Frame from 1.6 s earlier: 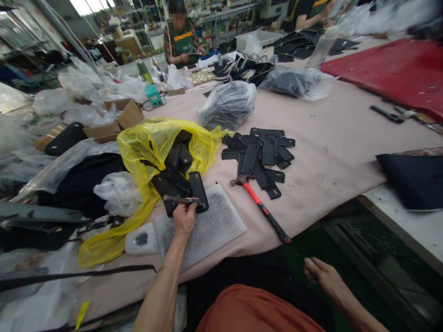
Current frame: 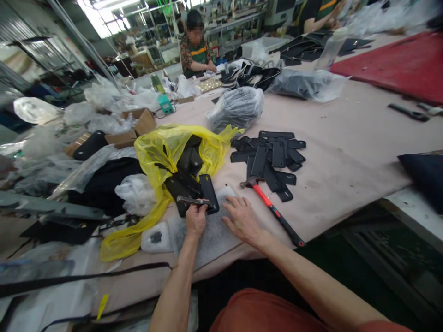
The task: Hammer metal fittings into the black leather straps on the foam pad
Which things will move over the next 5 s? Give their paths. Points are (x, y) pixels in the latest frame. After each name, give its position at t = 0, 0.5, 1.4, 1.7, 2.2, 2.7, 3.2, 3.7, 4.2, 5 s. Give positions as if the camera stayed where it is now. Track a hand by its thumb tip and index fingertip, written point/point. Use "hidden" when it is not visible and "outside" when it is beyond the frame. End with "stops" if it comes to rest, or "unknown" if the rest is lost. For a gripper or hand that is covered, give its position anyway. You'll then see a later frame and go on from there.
metal punch tool: (193, 201) (198, 203) (202, 203) (203, 200) (201, 200) (203, 199) (206, 199) stops
red and black claw hammer: (271, 207) (271, 207) (271, 207) (271, 207) (271, 207) (271, 207) (271, 207) (271, 207) (266, 203) (255, 176)
right hand: (224, 218)/(222, 206) (217, 211)/(216, 199) (217, 211)/(216, 199) (217, 211)/(216, 199) (217, 211)/(216, 199) (217, 211)/(216, 199) (219, 209)/(216, 198) (216, 210)/(213, 196) (257, 209)/(259, 200) (265, 196)/(273, 198)

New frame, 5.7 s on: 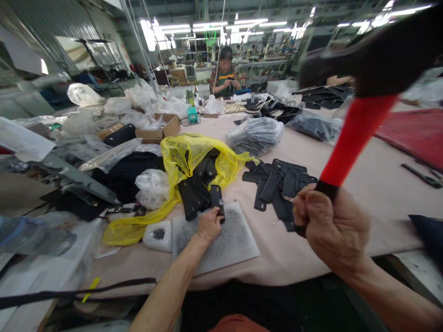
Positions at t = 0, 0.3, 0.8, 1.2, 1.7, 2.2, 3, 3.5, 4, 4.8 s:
metal punch tool: (219, 208) (217, 208) (214, 207) (203, 204) (203, 209) (201, 214) (207, 216) stops
red and black claw hammer: (350, 143) (273, 210) (272, 227) stops
black leather strap: (217, 203) (217, 203) (217, 203) (217, 203) (217, 203) (216, 203) (201, 193) stops
left hand: (220, 217)/(221, 216) (220, 217)/(221, 216) (219, 216)/(221, 213) (213, 211)/(214, 209) (211, 216)/(214, 212) (210, 216)/(212, 213) stops
right hand: (296, 203)/(295, 209) (282, 229)/(292, 237) (242, 223)/(237, 212) (225, 221)/(221, 210) (225, 220)/(221, 219) (221, 199)/(222, 200) (204, 191)/(204, 188) (200, 166)/(210, 165) unknown

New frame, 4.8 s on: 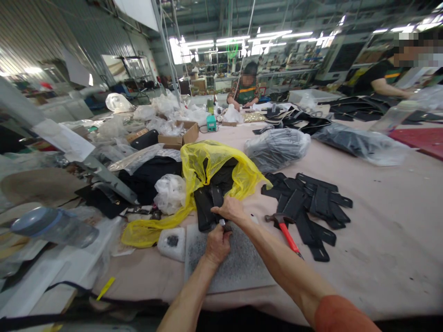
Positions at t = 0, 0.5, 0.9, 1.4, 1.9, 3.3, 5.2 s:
metal punch tool: (224, 226) (223, 225) (223, 226) (220, 224) (229, 220) (236, 219) (233, 217)
black leather strap: (217, 198) (246, 210) (238, 217) (245, 250) stops
left hand: (227, 232)/(229, 228) (228, 231)/(230, 227) (227, 232)/(230, 228) (227, 229)/(229, 226) (236, 226)/(238, 223) stops
right hand: (213, 208)/(224, 202) (246, 211)/(246, 210) (241, 219)/(240, 216) (247, 249)/(248, 235) (244, 253)/(247, 235) (301, 272)/(303, 270) unknown

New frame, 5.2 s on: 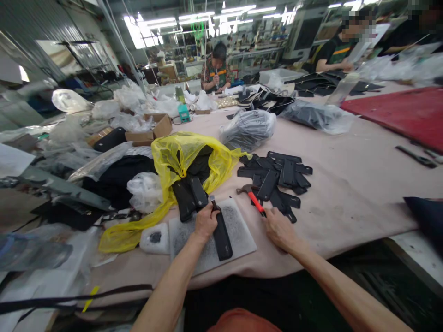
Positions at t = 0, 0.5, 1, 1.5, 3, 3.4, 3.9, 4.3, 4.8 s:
metal punch tool: (211, 204) (204, 198) (202, 202) (202, 204) (202, 205) (200, 205) (195, 206) (197, 206) (200, 205)
black leather strap: (221, 234) (221, 234) (221, 234) (221, 234) (221, 234) (221, 234) (219, 227) (218, 217) (214, 204)
left hand: (216, 212)/(217, 208) (213, 206)/(213, 206) (212, 210)/(212, 208) (210, 212)/(210, 210) (210, 212)/(211, 210) (208, 211)/(209, 208) (204, 210)/(205, 209) (206, 211)/(207, 209) (210, 211)/(212, 209)

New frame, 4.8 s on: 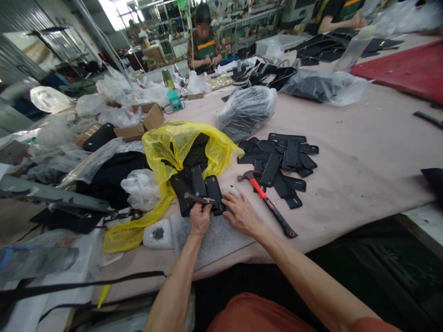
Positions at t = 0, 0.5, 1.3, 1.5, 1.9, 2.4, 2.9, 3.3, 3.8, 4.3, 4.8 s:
metal punch tool: (199, 198) (203, 200) (211, 201) (212, 198) (211, 199) (214, 196) (214, 197) (215, 198) (212, 197) (203, 194) (203, 198)
red and black claw hammer: (266, 198) (266, 198) (266, 198) (266, 198) (265, 198) (277, 163) (247, 189) (252, 182) (267, 208) stops
right hand: (227, 213)/(221, 202) (226, 210)/(221, 198) (226, 210)/(221, 199) (226, 210)/(221, 199) (264, 203)/(264, 197) (270, 185)/(272, 194) (254, 190)/(261, 198) (254, 188)/(259, 191) (263, 208)/(263, 205) (224, 210)/(220, 202) (225, 209)/(218, 203)

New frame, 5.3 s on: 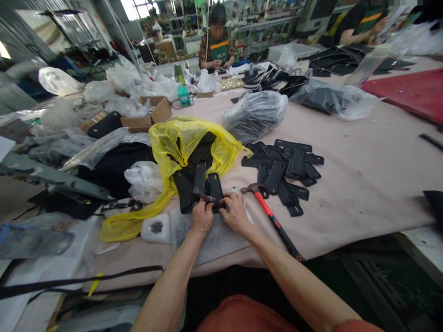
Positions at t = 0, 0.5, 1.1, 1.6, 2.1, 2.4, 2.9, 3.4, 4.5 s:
black leather strap: (216, 192) (216, 192) (216, 192) (215, 193) (219, 192) (226, 185) (229, 176) (266, 191) (246, 202)
right hand: (223, 208)/(221, 205) (236, 253)/(236, 259) (322, 301)/(328, 307) (226, 192)/(224, 189) (221, 189)/(222, 190) (228, 184)/(232, 186) (235, 176)/(236, 175) (261, 171)/(257, 175) (245, 185)/(240, 191)

